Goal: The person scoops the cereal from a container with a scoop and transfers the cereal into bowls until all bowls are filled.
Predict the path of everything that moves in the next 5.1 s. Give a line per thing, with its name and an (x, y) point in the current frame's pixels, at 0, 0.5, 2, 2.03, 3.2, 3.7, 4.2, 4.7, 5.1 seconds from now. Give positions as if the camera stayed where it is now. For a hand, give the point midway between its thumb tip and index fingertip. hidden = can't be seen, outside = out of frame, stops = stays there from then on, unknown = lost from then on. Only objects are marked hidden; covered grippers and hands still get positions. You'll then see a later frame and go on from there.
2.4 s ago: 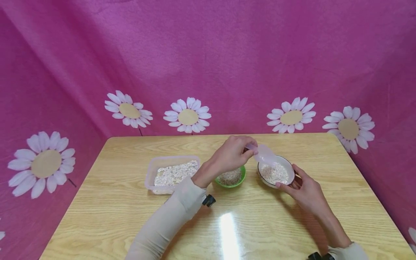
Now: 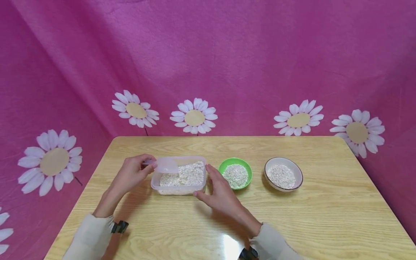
translucent plastic scoop: (164, 165) (167, 165) (176, 165) (175, 165) (203, 154) (232, 155) (257, 161) (267, 160) (269, 157)
left hand: (161, 162) (165, 162) (167, 164) (166, 164) (195, 153) (224, 152) (250, 157) (265, 156) (264, 151)
right hand: (204, 175) (203, 172) (206, 170) (206, 170) (252, 168) (273, 167) (291, 172) (290, 175) (289, 175)

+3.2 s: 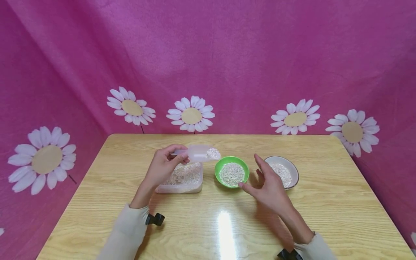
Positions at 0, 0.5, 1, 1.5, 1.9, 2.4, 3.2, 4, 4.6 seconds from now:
translucent plastic scoop: (200, 153) (229, 154) (254, 160) (264, 159) (266, 156) (251, 154) (206, 151) (168, 163) (167, 172)
left hand: (191, 152) (221, 151) (247, 156) (261, 155) (261, 150) (245, 150) (198, 149) (162, 162) (160, 169)
right hand: (248, 167) (270, 166) (287, 171) (286, 174) (286, 174) (288, 172) (266, 164) (211, 171) (200, 174)

